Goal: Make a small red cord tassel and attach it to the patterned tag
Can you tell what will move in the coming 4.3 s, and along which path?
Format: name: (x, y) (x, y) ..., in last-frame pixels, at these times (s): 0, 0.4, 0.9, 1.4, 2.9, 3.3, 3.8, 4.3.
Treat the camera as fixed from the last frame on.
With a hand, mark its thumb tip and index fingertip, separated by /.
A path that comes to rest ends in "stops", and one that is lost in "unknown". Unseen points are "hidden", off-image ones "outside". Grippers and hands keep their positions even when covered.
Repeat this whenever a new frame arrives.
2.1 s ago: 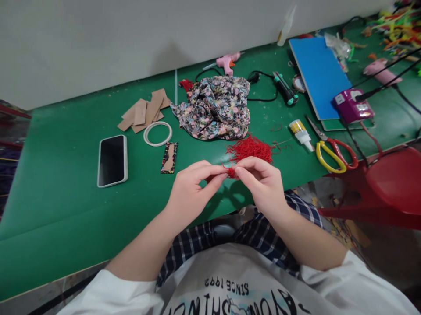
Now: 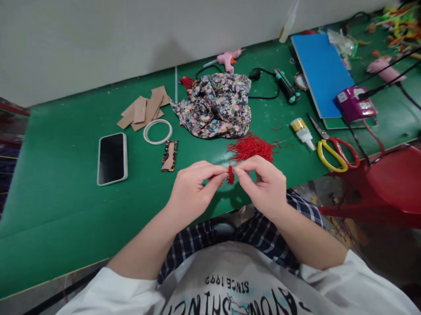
small red cord tassel: (231, 174) (229, 169) (231, 175) (226, 177) (232, 175) (232, 174) (228, 168) (216, 169)
left hand: (225, 174)/(230, 177) (225, 174)/(230, 162) (225, 173)/(229, 166) (223, 173)/(227, 169) (221, 172)/(228, 166) (221, 169)/(230, 163) (224, 163)/(225, 156) (218, 161)/(213, 150)
right hand: (238, 171)/(236, 176) (236, 171)/(233, 172) (235, 170)/(232, 172) (235, 172)/(234, 173) (231, 170)/(234, 169) (231, 168)/(235, 167) (229, 165)/(231, 165) (223, 167)/(218, 168)

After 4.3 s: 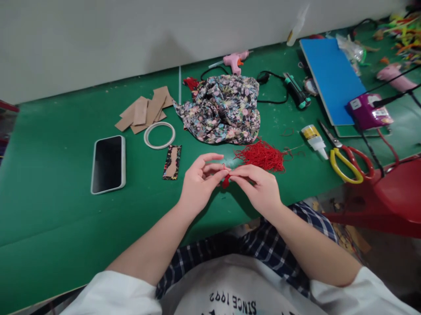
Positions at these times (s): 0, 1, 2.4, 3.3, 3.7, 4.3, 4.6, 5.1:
small red cord tassel: (226, 180) (231, 198) (223, 185) (228, 190) (232, 190) (231, 189) (232, 188) (230, 185)
left hand: (229, 171)/(222, 158) (234, 193)/(233, 177) (226, 173)/(219, 167) (234, 181)/(230, 180) (234, 183)/(232, 183) (234, 184)/(230, 180) (235, 185)/(228, 179) (231, 180)/(235, 167)
right hand: (234, 178)/(229, 179) (238, 192)/(229, 190) (233, 185)/(231, 182) (236, 182)/(233, 181) (241, 182)/(231, 179) (239, 180)/(229, 180) stops

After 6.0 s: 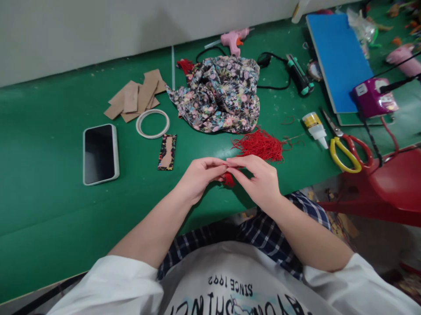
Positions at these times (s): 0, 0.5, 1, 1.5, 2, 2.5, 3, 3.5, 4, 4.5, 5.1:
small red cord tassel: (228, 179) (228, 176) (229, 175) (228, 171) (226, 171) (230, 167) (230, 171) (230, 176) stops
left hand: (230, 168)/(228, 166) (229, 165)/(227, 164) (229, 164)/(227, 165) (227, 165)/(224, 161) (230, 166)/(228, 160) (229, 166)/(224, 158) (228, 167)/(231, 156) (225, 167)/(233, 154) (225, 171)/(230, 166) (225, 175)/(233, 173) (225, 180)/(231, 180)
right hand: (232, 169)/(226, 163) (233, 172)/(223, 163) (235, 174)/(225, 164) (237, 176)/(224, 167) (234, 175)/(228, 172) (232, 173)/(230, 158) (233, 170)/(231, 161) (231, 170)/(230, 160) (233, 170)/(230, 163) (234, 170)/(231, 170) (233, 175)/(228, 169)

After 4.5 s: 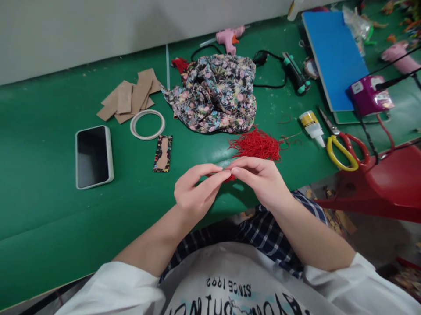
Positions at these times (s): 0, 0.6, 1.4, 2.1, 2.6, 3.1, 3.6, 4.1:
small red cord tassel: (230, 177) (229, 177) (227, 186) (226, 174) (222, 171) (223, 174) (220, 171) (218, 168)
left hand: (222, 176)/(230, 174) (222, 181)/(228, 181) (218, 191)/(221, 193) (220, 172)/(214, 161) (222, 164)/(212, 149) (224, 166)/(213, 147) (221, 161)/(209, 144) (219, 160)/(206, 141)
right hand: (231, 172)/(228, 171) (229, 177)/(224, 170) (230, 185)/(223, 178) (231, 176)/(229, 171) (225, 165)/(222, 160) (227, 164)/(222, 162) stops

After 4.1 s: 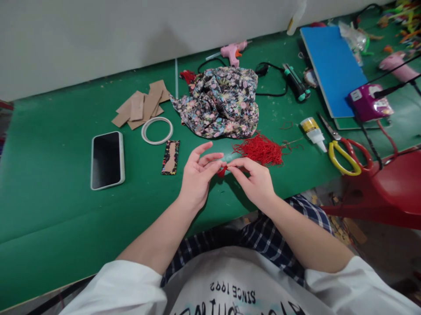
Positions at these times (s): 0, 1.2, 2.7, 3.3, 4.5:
small red cord tassel: (222, 171) (227, 178) stops
left hand: (224, 163)/(211, 145) (227, 167)/(215, 154) (231, 172)/(220, 158) (226, 166)/(216, 150) (234, 174)/(227, 162)

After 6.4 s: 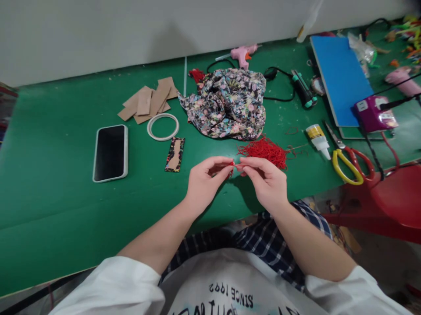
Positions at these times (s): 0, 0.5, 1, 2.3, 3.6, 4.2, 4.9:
small red cord tassel: (231, 171) (229, 174) (229, 175) (237, 171) (240, 170) (238, 173) (236, 172)
left hand: (234, 168)/(233, 162) (235, 167)/(229, 164) (236, 168)/(230, 163) (238, 174)/(236, 171) (234, 177)/(243, 173) (235, 174)/(239, 169) (234, 172)/(239, 165)
right hand: (245, 167)/(241, 162) (247, 170)/(236, 169) (245, 173)/(238, 173) (236, 175)/(239, 169) (240, 174)/(245, 171) (241, 173)/(245, 171) (245, 169)/(248, 167)

